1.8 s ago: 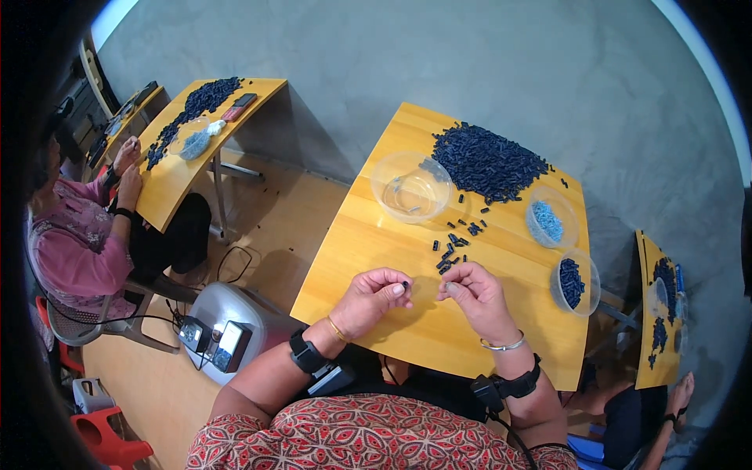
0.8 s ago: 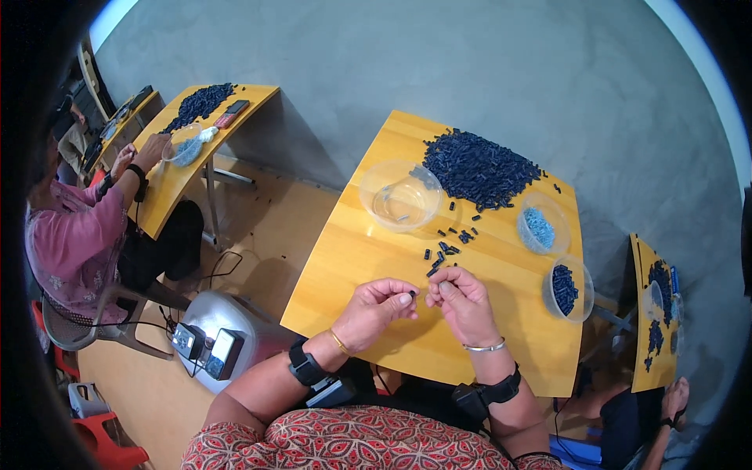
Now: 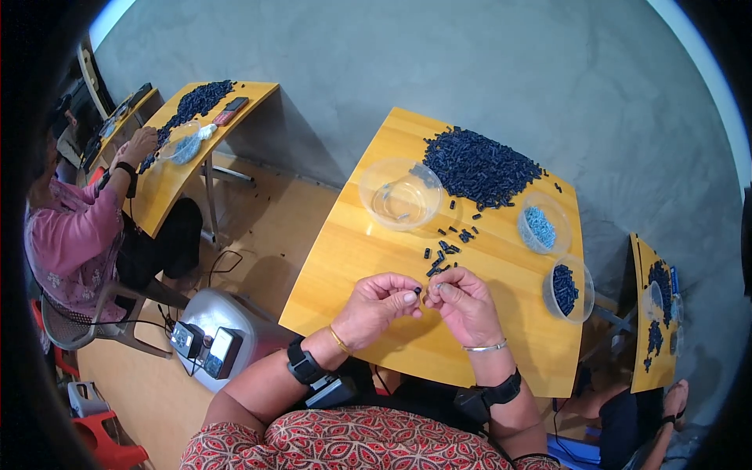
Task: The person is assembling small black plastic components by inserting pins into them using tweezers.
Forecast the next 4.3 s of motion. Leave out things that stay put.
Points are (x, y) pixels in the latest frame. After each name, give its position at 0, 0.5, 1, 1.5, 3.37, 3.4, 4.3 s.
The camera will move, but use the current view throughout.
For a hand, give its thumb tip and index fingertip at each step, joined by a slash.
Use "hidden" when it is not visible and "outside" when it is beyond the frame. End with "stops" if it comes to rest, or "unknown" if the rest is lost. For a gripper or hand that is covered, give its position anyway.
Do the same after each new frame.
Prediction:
left hand: (407, 295)/(416, 289) (409, 299)/(416, 294) (403, 295)/(410, 294) (403, 302)/(408, 302) (398, 297)/(411, 294) stops
right hand: (442, 292)/(439, 282) (425, 296)/(424, 292) (426, 300)/(422, 289) (425, 317)/(414, 302) (415, 299)/(413, 291) (415, 300)/(413, 291) (422, 299)/(423, 298)

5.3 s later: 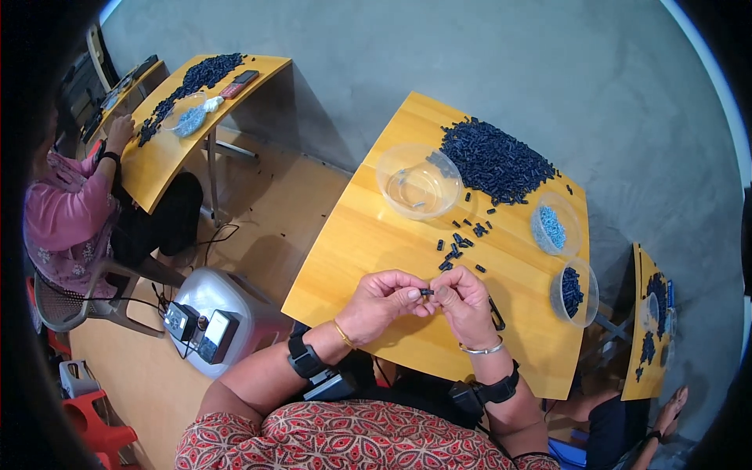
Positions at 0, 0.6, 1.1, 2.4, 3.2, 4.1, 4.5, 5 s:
small black plastic component: (427, 293) (427, 293) (425, 298) (419, 294) (415, 301) hidden hidden (416, 310)
left hand: (414, 292)/(425, 291) (416, 294)/(424, 292) (416, 299)/(423, 298) (409, 288)/(417, 282) (410, 306)/(412, 300) (404, 310)/(403, 310) (406, 310)/(402, 310) (411, 317)/(408, 314)
right hand: (436, 291)/(436, 290) (435, 290)/(435, 291) (432, 295)/(435, 299) (422, 302)/(421, 295) (420, 308)/(422, 306) (412, 287)/(413, 289) (411, 287)/(414, 293) (418, 267)/(409, 257)

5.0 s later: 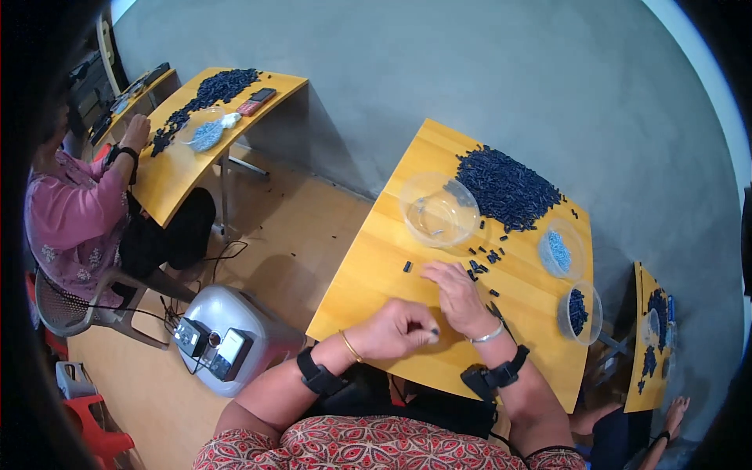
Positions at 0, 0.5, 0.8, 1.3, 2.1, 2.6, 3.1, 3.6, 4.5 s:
small black plastic component: (435, 333) (426, 295) (439, 309) (445, 312) (454, 324) (450, 331) hidden hidden hidden
left hand: (431, 339)/(427, 336) (415, 297)/(425, 292) (424, 309)/(432, 302) (433, 315)/(436, 309) (445, 330)/(451, 320) (438, 335)/(444, 332) (419, 308)/(423, 298) (413, 310)/(418, 294) (415, 310)/(421, 291)
right hand: (434, 291)/(426, 282) (448, 293)/(448, 269) (466, 309)/(465, 304) (453, 330)/(457, 299) (463, 330)/(463, 323) (453, 336)/(452, 332) (576, 291)/(577, 286) (495, 227)/(491, 212) (487, 263)/(486, 260)

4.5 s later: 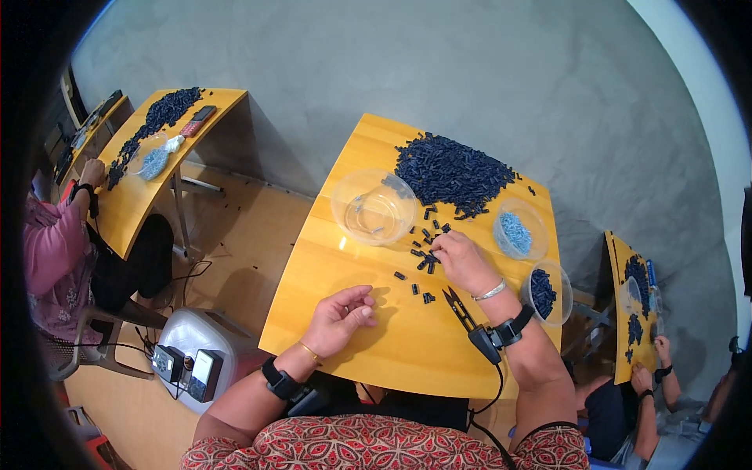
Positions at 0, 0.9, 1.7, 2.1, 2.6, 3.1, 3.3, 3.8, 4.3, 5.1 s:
small black plastic component: hidden (418, 285) (396, 318) (391, 310) (396, 315) (397, 317) (389, 318) (381, 316) stops
left hand: (366, 312)/(370, 291) (372, 310)/(377, 298) (384, 318)/(393, 318) (380, 315)/(386, 311) (376, 314)/(391, 318) (386, 326)/(393, 314) (384, 327)/(390, 315) (379, 325)/(382, 316) stops
right hand: (439, 254)/(437, 251) (418, 289)/(418, 285) (401, 319)/(399, 317) (410, 315)/(408, 308) (406, 317)/(405, 314) (405, 319)/(405, 316) (396, 326)/(397, 322) (441, 312)/(441, 308) (463, 275)/(463, 272) (441, 262)/(447, 263)

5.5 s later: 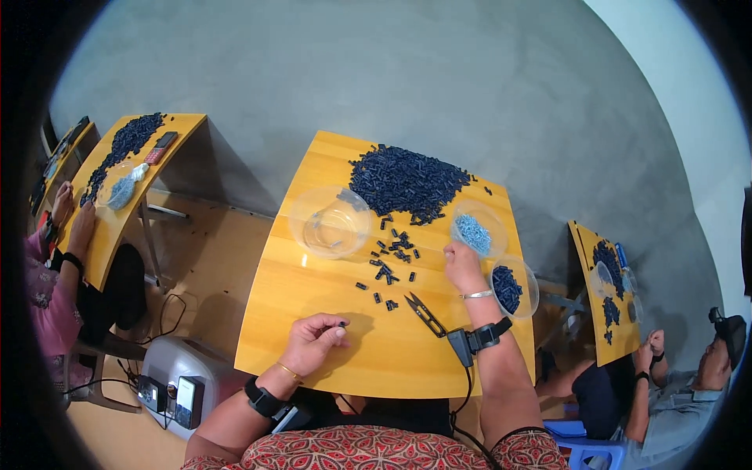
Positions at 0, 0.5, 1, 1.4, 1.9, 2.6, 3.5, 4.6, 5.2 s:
small black plastic component: (342, 324) (342, 326) (343, 326) (342, 325) (340, 322) (301, 299) (299, 299) (332, 310) (332, 309)
left hand: (340, 333)/(344, 327) (339, 334)/(344, 329) (339, 333)/(344, 328) (341, 334)/(346, 329) (339, 332)/(342, 327) (303, 305)/(313, 308) (295, 301)/(308, 303) (329, 318)/(335, 310) (330, 318)/(335, 311)
right hand: (446, 253)/(446, 253) (457, 225)/(462, 230) (465, 219)/(466, 228) (450, 227)/(450, 240) (428, 247)/(432, 261) (458, 248)/(448, 255) (326, 318)/(321, 288) (359, 317)/(360, 312) (367, 312)/(370, 308)

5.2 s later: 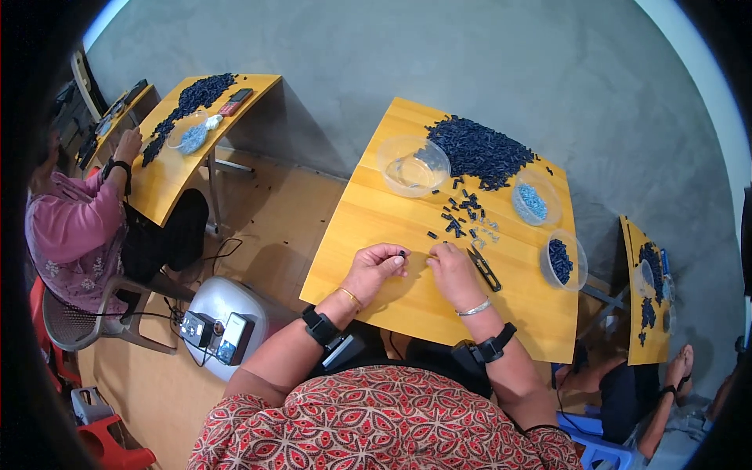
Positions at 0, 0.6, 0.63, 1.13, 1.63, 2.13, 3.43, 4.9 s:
small black plastic component: (402, 254) (404, 258) (405, 258) (419, 265) (426, 266) (431, 260) (419, 282) (414, 247)
left hand: (398, 262)/(404, 256) (401, 267)/(408, 261) (402, 266)/(409, 260) (418, 275)/(423, 263) (423, 275)/(428, 268) (429, 264)/(432, 264) (415, 283)/(417, 285) (414, 253)/(415, 250)
right hand: (432, 263)/(435, 259) (430, 262)/(430, 259) (431, 261)/(431, 258) (436, 265)/(436, 260) (437, 273)/(438, 264) (443, 273)/(440, 261) (443, 292)/(444, 284) (476, 266)/(477, 258)

